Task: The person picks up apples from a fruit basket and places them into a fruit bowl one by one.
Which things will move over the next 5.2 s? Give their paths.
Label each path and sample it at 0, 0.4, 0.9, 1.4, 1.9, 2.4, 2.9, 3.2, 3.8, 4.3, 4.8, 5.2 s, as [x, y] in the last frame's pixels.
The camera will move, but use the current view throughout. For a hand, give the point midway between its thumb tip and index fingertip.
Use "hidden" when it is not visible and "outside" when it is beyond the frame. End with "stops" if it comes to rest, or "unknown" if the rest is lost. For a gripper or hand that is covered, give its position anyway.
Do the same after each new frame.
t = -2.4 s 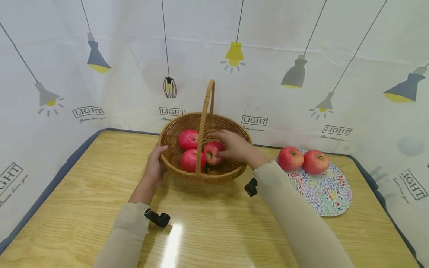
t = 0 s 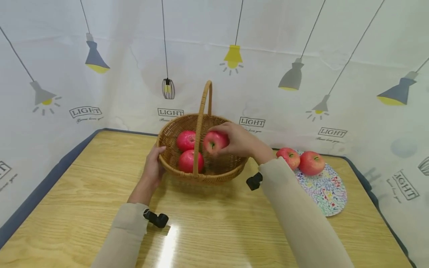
red-yellow apple: [215, 143] [230, 137] [253, 135] [279, 144] [304, 164] [318, 165] [330, 167] [333, 168] [336, 172] [338, 176] [338, 179] [336, 179]
right hand: [213, 142] [226, 136] [249, 134] [275, 142] [299, 157] [317, 158] [327, 159] [332, 161] [336, 165] [340, 170] [340, 172] [338, 173]

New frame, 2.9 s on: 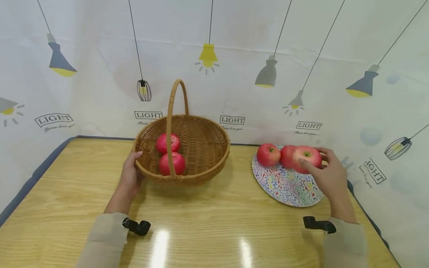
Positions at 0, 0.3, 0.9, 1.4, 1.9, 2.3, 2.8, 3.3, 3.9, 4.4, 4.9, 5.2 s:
red-yellow apple: [306, 159] [310, 161] [313, 164] [316, 168] [316, 171] stops
right hand: [303, 152] [308, 153] [313, 158] [317, 162] [317, 164] [315, 165] [316, 165] [316, 164] [316, 163] [317, 164] [320, 163] [323, 156]

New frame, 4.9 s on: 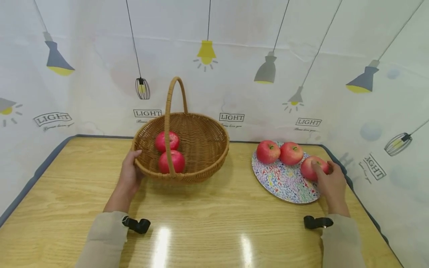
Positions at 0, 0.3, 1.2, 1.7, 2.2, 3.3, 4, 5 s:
right hand: [319, 160] [323, 153] [290, 142] [237, 142] [196, 135] [171, 143] [173, 157] [174, 162]

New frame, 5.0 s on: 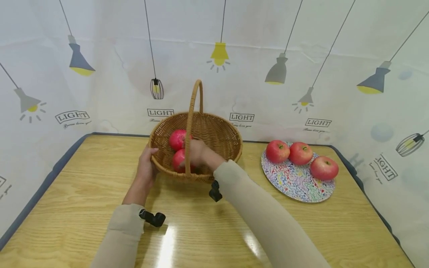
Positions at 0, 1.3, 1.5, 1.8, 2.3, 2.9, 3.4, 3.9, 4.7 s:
red apple: [182, 161] [205, 141] [215, 137] [232, 138] [240, 143] [249, 149] [270, 154] [290, 156] [292, 162]
right hand: [185, 159] [207, 135] [216, 132] [233, 133] [241, 139] [248, 143] [269, 150] [287, 151] [286, 157]

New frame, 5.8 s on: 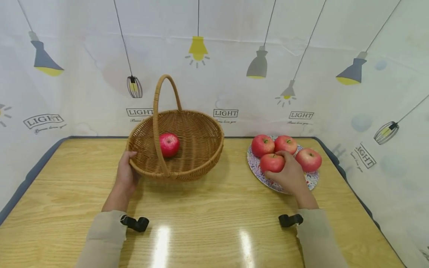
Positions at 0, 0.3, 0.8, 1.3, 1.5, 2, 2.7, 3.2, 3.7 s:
right hand: [269, 161] [269, 161] [269, 159] [268, 157] [268, 156] [267, 152] [226, 142] [185, 139] [173, 140]

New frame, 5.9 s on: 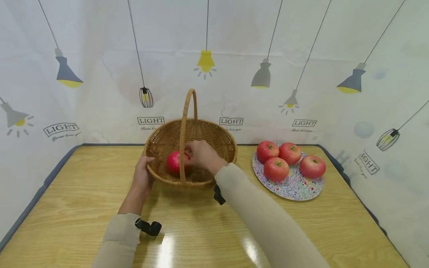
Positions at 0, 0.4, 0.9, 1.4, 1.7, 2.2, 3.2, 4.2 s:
deep red apple: [178, 162] [178, 162] [178, 163] [181, 164] [182, 160] [194, 152] [235, 148] [297, 163]
right hand: [187, 158] [183, 161] [180, 159] [183, 164] [184, 159] [195, 151] [238, 146] [294, 159]

